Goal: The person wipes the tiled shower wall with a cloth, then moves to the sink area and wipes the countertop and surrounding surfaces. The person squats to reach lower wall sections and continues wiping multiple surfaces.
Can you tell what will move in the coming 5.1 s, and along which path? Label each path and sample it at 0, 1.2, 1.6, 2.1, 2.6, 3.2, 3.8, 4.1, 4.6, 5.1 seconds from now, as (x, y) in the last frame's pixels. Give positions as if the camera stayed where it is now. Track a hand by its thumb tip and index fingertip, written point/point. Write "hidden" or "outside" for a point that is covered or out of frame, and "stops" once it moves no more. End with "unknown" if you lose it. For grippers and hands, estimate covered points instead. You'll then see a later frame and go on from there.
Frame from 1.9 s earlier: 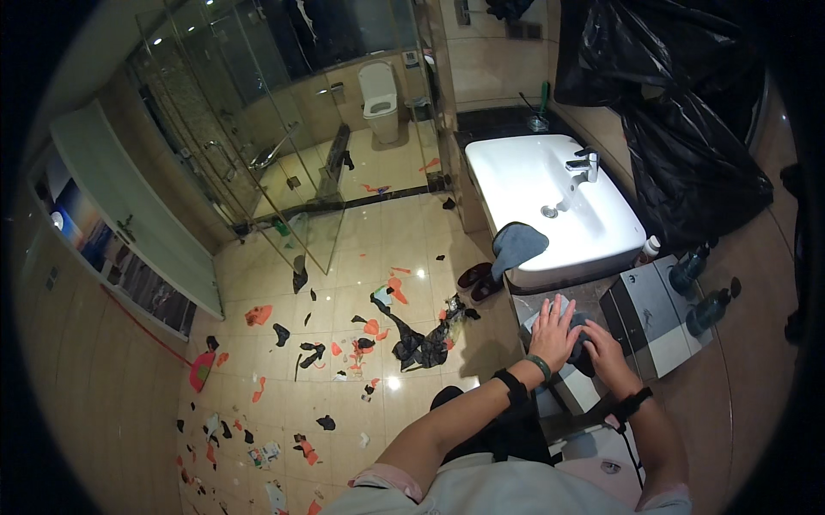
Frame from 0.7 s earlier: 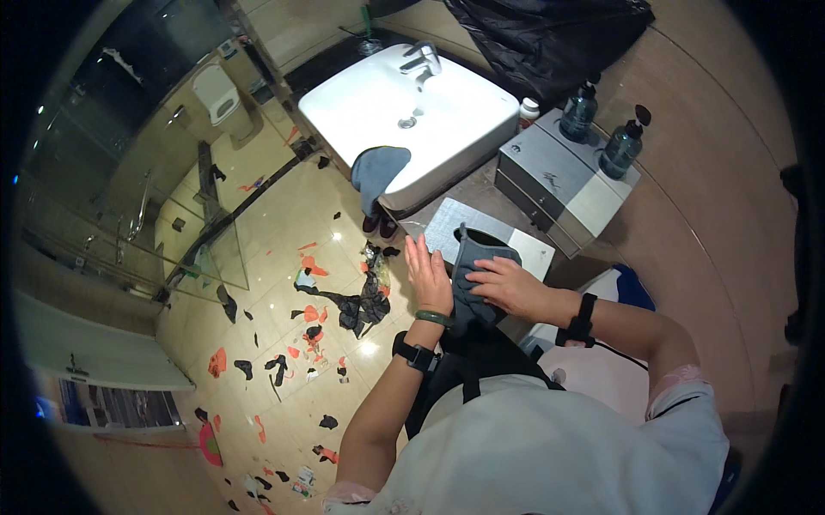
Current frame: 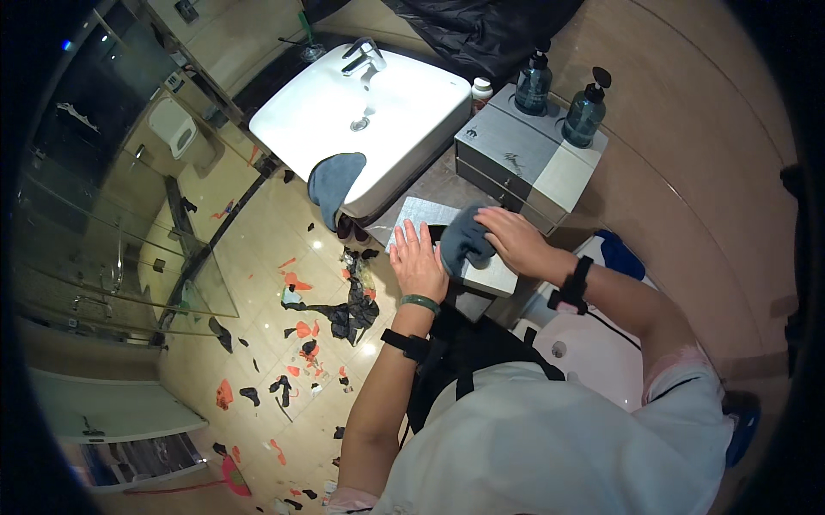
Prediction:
gray cleaning cloth: (465, 239) (427, 218) (405, 216) (470, 229) (477, 252) (485, 274) (496, 245) (474, 234) (438, 219) (512, 226)
left hand: (437, 247)/(421, 222) (418, 225)/(402, 208) (438, 240)/(408, 218) (472, 259)/(451, 234) (449, 263)/(440, 228) (457, 254)/(444, 229) (476, 273)/(450, 234) (478, 275)/(447, 230) (480, 271)/(454, 228) (479, 286)/(458, 245)
right hand: (488, 238)/(480, 220) (423, 260)/(412, 253) (420, 216)/(411, 209) (499, 228)/(494, 215) (497, 287)/(488, 277) (511, 287)/(502, 281) (518, 227)/(512, 216) (492, 210)/(487, 202) (450, 216)/(446, 205) (537, 228)/(534, 217)

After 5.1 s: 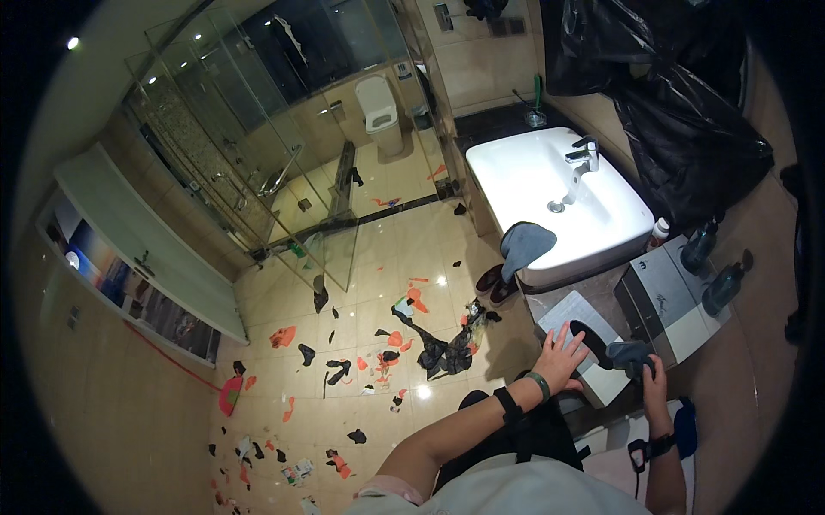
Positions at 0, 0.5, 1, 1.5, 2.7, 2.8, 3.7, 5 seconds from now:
gray cleaning cloth: (628, 355) (649, 343) (647, 326) (609, 299) (581, 341) (573, 325) (584, 273) (568, 350)
gray and white tissue box: (588, 348) (589, 351) (602, 357) (583, 367) (584, 327) (582, 329) (576, 338) (576, 321)
left hand: (579, 389)/(585, 348) (581, 390)/(583, 356) (604, 372)/(590, 353) (589, 329)/(586, 344) (567, 377)/(557, 339) (570, 373)/(564, 338) (570, 377)/(567, 337) (557, 376)/(554, 361)
right hand: (644, 366)/(646, 356) (657, 358)/(654, 350) (660, 350)/(666, 334) (617, 318)/(622, 302) (558, 379)/(559, 361) (570, 347)/(571, 329) (593, 285)/(595, 272) (570, 373)/(574, 356)

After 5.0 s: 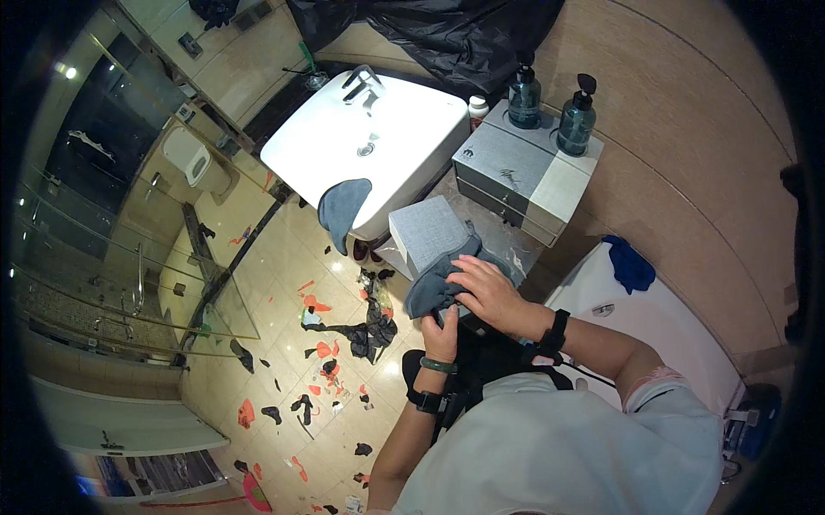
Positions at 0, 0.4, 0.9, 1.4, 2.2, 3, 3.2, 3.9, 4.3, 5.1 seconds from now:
gray cleaning cloth: (442, 278) (424, 238) (456, 256) (411, 230) (457, 262) (491, 283) (492, 253) (479, 270) (446, 286) (397, 204)
gray and white tissue box: (437, 245) (448, 262) (439, 250) (447, 267) (441, 255) (432, 251) (438, 254) (465, 227) (446, 232) (444, 260)
left hand: (452, 305)/(441, 292) (449, 282)/(415, 265) (445, 274)/(413, 256) (447, 274)/(417, 253) (444, 275)/(416, 257) (442, 271)/(406, 260) (443, 268)/(408, 258) (462, 273)/(447, 251) (458, 294)/(453, 279) (445, 293)/(423, 271)
right hand: (459, 297)/(452, 280) (437, 251)/(427, 234) (469, 285)/(454, 270) (432, 237)/(419, 222) (477, 275)/(464, 261) (516, 277)/(506, 269) (515, 250)/(504, 245) (507, 281)/(491, 266) (477, 280)/(459, 268) (416, 204)/(409, 190)

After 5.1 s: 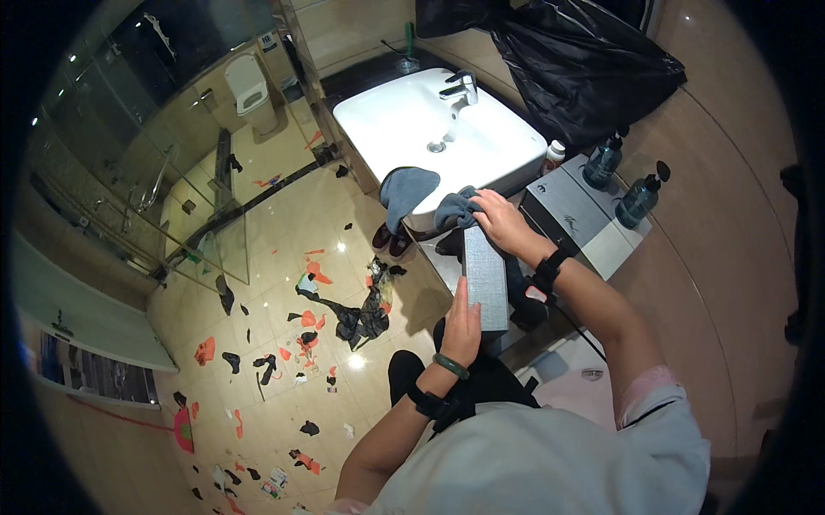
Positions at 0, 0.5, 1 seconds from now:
gray cleaning cloth: (458, 209) (488, 290) (470, 203)
left hand: (477, 305)/(462, 279) (472, 303)/(437, 275) (487, 300)/(462, 273)
right hand: (476, 215)/(474, 200) (495, 331)/(484, 311) (488, 215)/(488, 202)

